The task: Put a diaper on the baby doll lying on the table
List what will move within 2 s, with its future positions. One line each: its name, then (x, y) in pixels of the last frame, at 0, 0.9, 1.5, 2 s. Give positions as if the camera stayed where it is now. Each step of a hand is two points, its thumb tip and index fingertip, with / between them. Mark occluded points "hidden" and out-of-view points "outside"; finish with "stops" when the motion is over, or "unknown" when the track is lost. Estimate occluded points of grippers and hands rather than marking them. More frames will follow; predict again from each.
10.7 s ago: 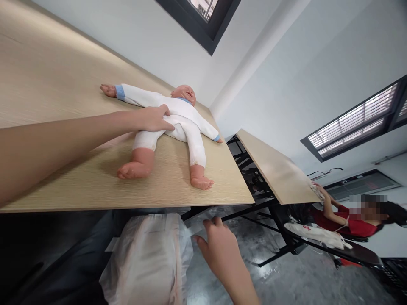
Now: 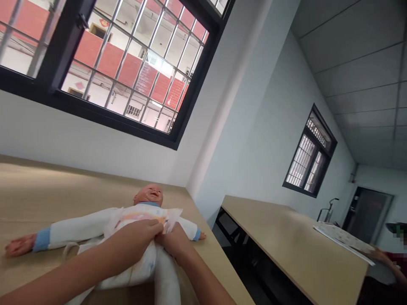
left hand: (152, 238)/(155, 244) (153, 235)/(155, 243) (158, 223)/(153, 227) (164, 229)/(164, 231)
right hand: (148, 235)/(148, 229) (177, 245)/(176, 242) (173, 242)/(174, 239) (163, 235)/(162, 249)

